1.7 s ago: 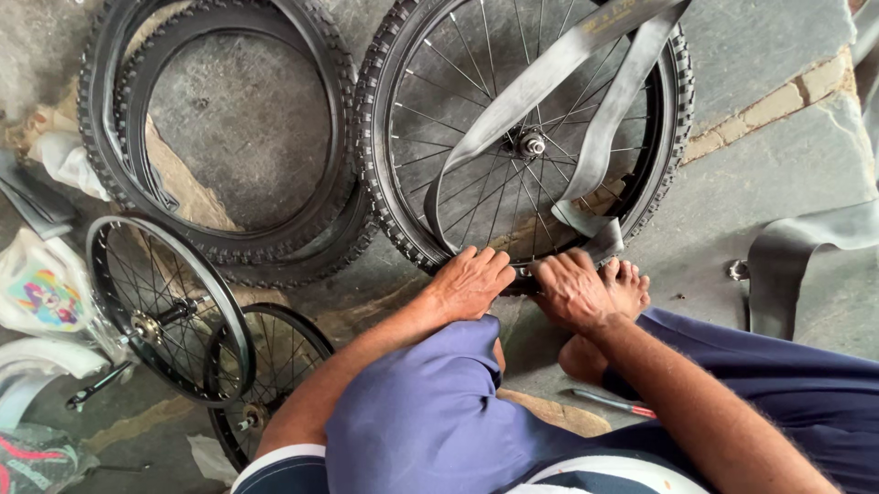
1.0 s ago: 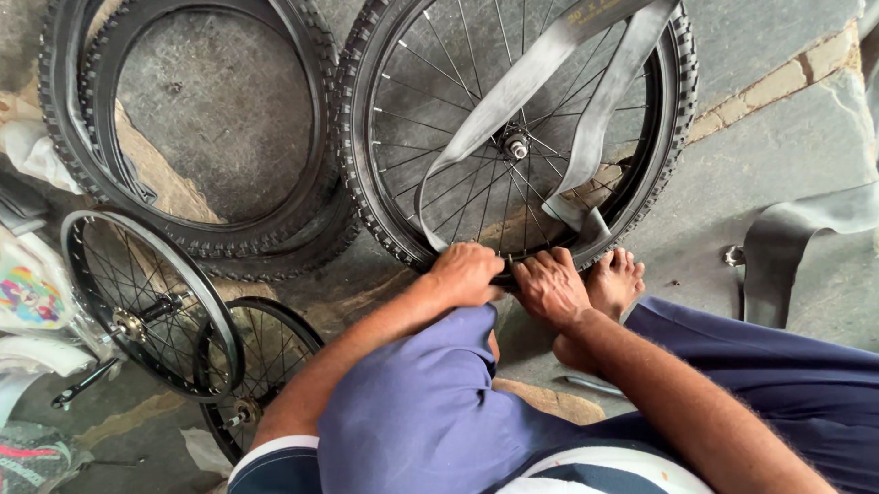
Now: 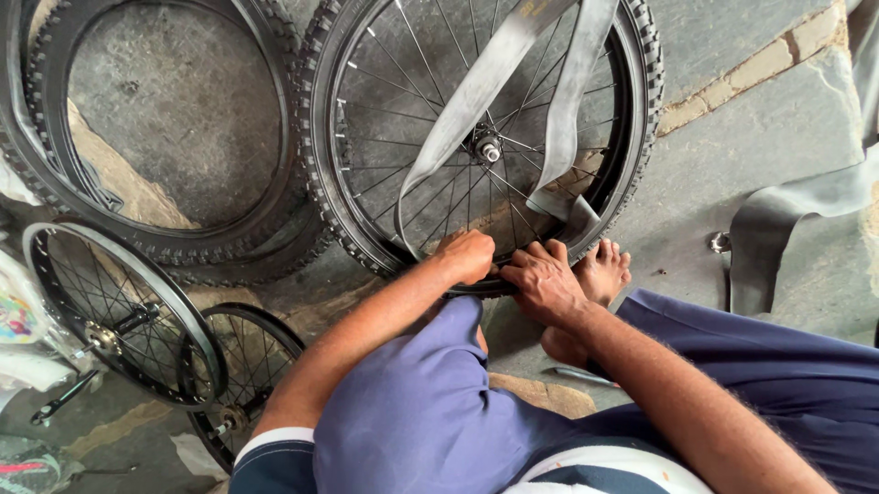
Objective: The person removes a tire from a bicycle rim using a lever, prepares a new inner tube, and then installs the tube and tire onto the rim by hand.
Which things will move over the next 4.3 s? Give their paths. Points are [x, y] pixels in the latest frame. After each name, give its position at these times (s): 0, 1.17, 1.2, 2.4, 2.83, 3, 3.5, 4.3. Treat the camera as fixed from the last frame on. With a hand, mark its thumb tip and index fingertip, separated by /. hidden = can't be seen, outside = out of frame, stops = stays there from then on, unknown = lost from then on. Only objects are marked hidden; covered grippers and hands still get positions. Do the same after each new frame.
spoked bicycle wheel with knobby black tire: [485, 144] [489, 147] [489, 147] [483, 137] [490, 118] [492, 112] [477, 112] [473, 123]
flat grey inner tube: [494, 71] [485, 84] [484, 84] [470, 84] [475, 77] [481, 69] [488, 51] [477, 68]
left hand: [484, 267]/[476, 263] [492, 270]/[477, 262] [492, 270]/[477, 262] [497, 270]/[475, 268] [494, 280]/[470, 265] [476, 262]/[463, 255] stops
right hand: [516, 289]/[509, 281] [513, 285]/[516, 279] [513, 284]/[517, 279] [519, 268]/[516, 252] [499, 264]/[505, 251] [533, 277]/[524, 247] [658, 277]/[666, 266] [484, 241]/[471, 234]

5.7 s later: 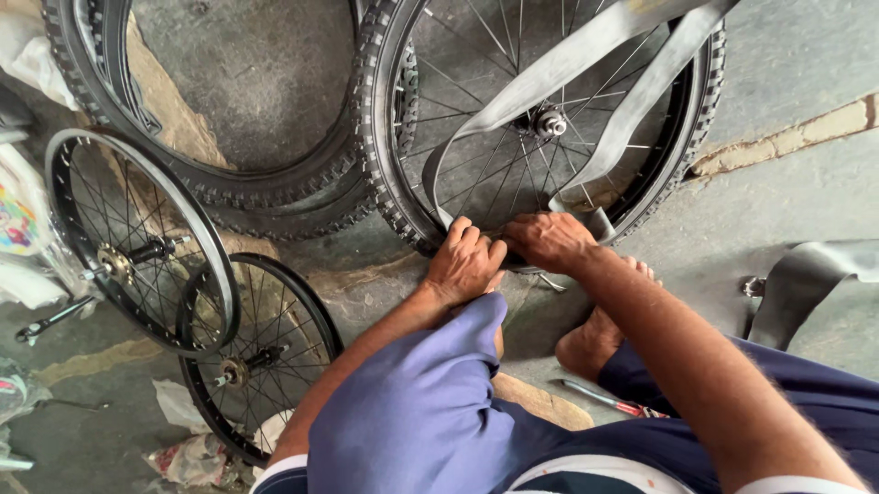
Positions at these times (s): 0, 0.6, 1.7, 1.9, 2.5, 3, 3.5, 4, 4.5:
spoked bicycle wheel with knobby black tire: [545, 121] [548, 130] [546, 125] [546, 113] [534, 116] [523, 128] [531, 119] [533, 117] [526, 134]
flat grey inner tube: [563, 66] [582, 61] [584, 55] [585, 49] [622, 76] [615, 93] [597, 90] [584, 119] [581, 141]
left hand: [498, 272]/[490, 254] [501, 277]/[492, 256] [496, 268]/[490, 253] [484, 258]/[480, 244] [421, 227]/[425, 214] [485, 277]/[493, 255] [487, 254]/[487, 253] [474, 267]/[484, 248] [493, 266]/[499, 259]
right hand: [510, 247]/[507, 236] [513, 251]/[511, 242] [508, 247]/[512, 240] [535, 231]/[528, 215] [645, 187]/[626, 170] [554, 249]/[540, 230] [540, 275]/[528, 255] [553, 259]/[533, 243] [511, 265]/[511, 257]

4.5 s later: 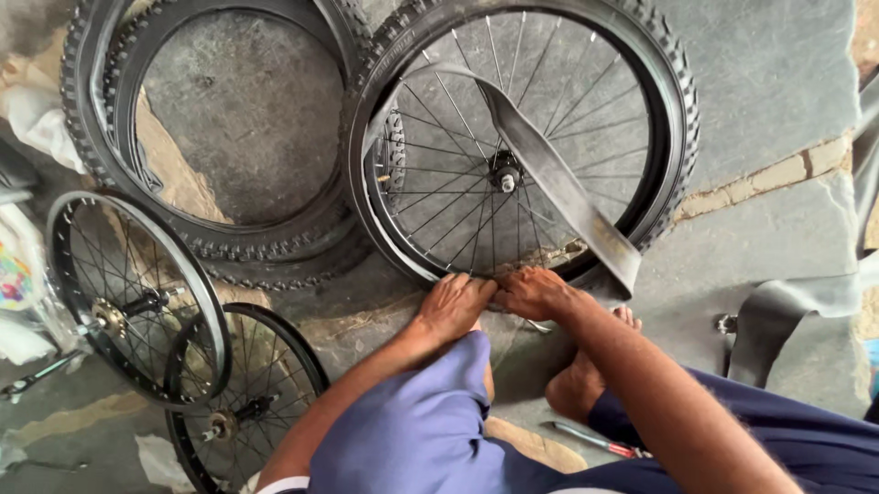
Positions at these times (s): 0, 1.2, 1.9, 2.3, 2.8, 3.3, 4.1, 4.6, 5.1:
spoked bicycle wheel with knobby black tire: [505, 173] [527, 161] [513, 154] [533, 164] [528, 150] [541, 161] [532, 168] [530, 171] [523, 178]
flat grey inner tube: [556, 178] [669, 122] [634, 70] [606, 27] [423, 51] [436, 77] [437, 160] [439, 168] [464, 110]
left hand: [480, 297]/[485, 290] [423, 258]/[436, 244] [483, 284]/[484, 277] [425, 263]/[423, 257] [419, 297]/[425, 255] [485, 304]/[481, 293] [470, 296]/[470, 289] [484, 300]/[479, 298] [439, 274]/[364, 253]
right hand: [497, 295]/[497, 288] [659, 211]/[665, 192] [518, 303]/[515, 287] [602, 280]/[599, 272] [622, 251]/[598, 228] [533, 320]/[523, 286] [525, 327]/[524, 291] [545, 314]/[534, 295] [488, 312]/[484, 295]

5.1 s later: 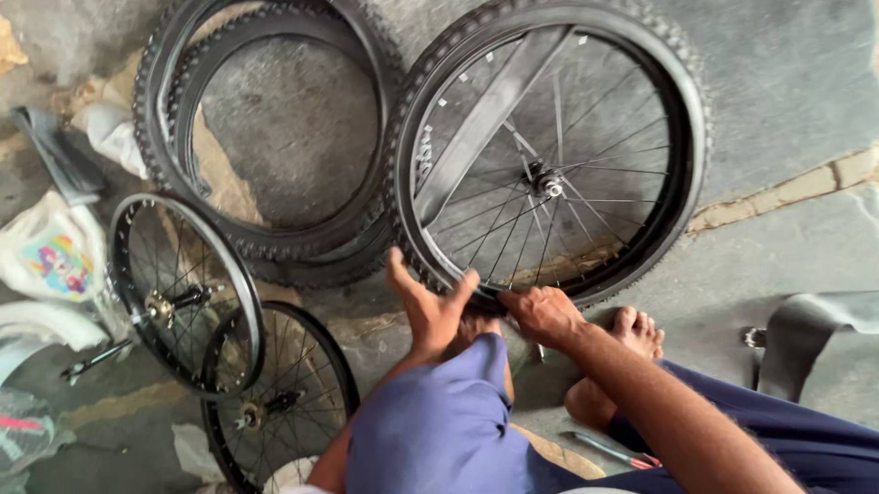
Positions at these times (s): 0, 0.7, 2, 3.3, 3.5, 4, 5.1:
spoked bicycle wheel with knobby black tire: [544, 182] [566, 178] [578, 182] [591, 216] [589, 215] [591, 219] [596, 213]
flat grey inner tube: [488, 121] [529, 106] [588, 90] [641, 138] [641, 136] [645, 140] [681, 161]
left hand: [464, 274]/[393, 254] [450, 257]/[452, 244] [434, 195]/[443, 201] [454, 233]/[464, 237] [452, 230]/[462, 232] [446, 228]/[458, 228] [483, 270]/[458, 257]
right hand: [512, 315]/[507, 299] [487, 306]/[497, 287] [480, 288]/[494, 285] [485, 319]/[476, 304] [479, 308]/[478, 300] [475, 296]/[476, 282] [490, 310]/[488, 289]

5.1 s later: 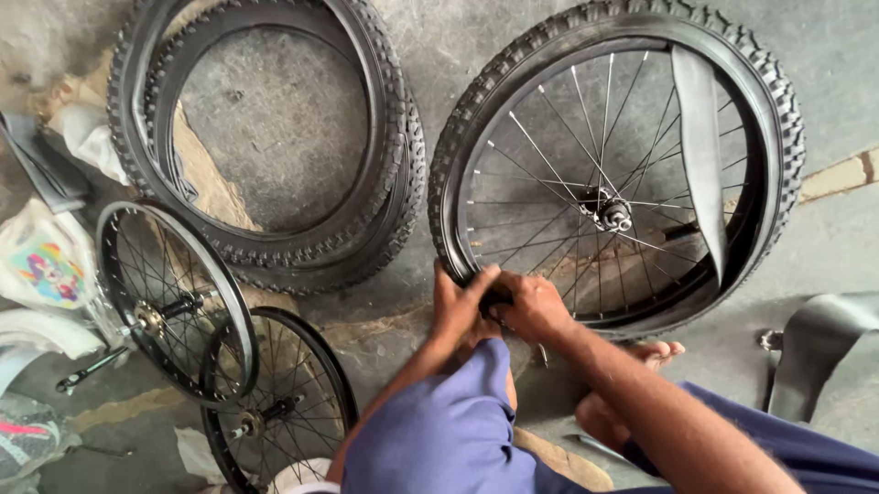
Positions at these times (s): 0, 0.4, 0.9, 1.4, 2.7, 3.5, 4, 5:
spoked bicycle wheel with knobby black tire: [607, 210] [613, 217] [619, 213] [615, 211] [632, 200] [629, 210] [615, 215] [631, 225]
flat grey inner tube: [702, 158] [707, 163] [718, 173] [720, 204] [711, 220] [679, 277] [654, 302] [660, 313]
left hand: [487, 269]/[461, 253] [485, 277]/[480, 247] [480, 244]/[469, 225] [484, 260]/[465, 239] [500, 262]/[485, 234] [500, 261]/[470, 236] [499, 263]/[472, 248] [499, 275]/[494, 265]
right hand: [494, 309]/[492, 286] [501, 313]/[503, 281] [501, 313]/[507, 275] [513, 329]/[510, 292] [522, 307]/[530, 269] [571, 307]/[557, 278] [534, 343]/[532, 297] [512, 301]/[523, 280]

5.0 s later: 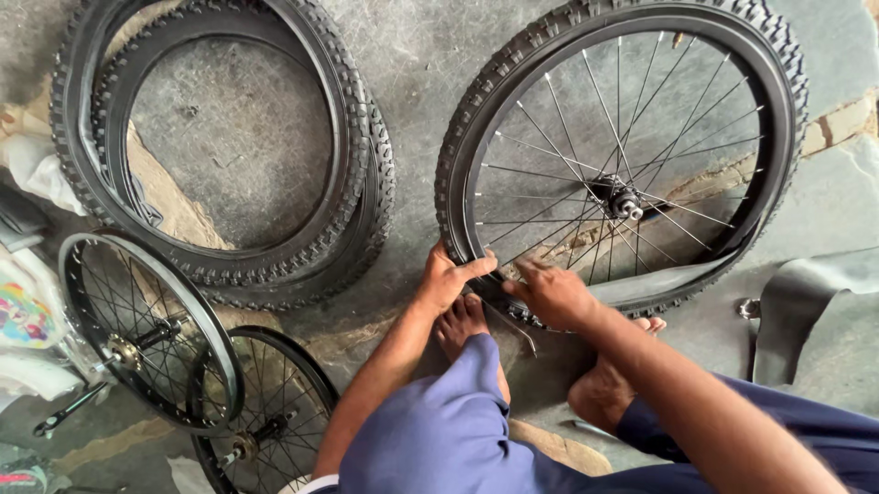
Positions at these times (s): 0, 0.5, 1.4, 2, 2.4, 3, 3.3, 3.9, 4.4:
spoked bicycle wheel with knobby black tire: [618, 199] [614, 196] [588, 183] [590, 186] [577, 195] [563, 201] [562, 200] stops
flat grey inner tube: [652, 284] [627, 293] [514, 280] hidden hidden hidden hidden hidden hidden
left hand: [490, 261]/[485, 251] [479, 238]/[474, 225] [487, 267]/[491, 261] [492, 268]/[494, 270] [457, 251]/[464, 247] [443, 250]/[437, 255] stops
right hand: [506, 286]/[515, 263] [488, 289]/[492, 270] [532, 309]/[536, 291] [533, 298]/[532, 285] [522, 337]/[500, 295] [468, 322]/[464, 301] [472, 310]/[458, 277] [461, 302]/[446, 261] [448, 296]/[449, 269]

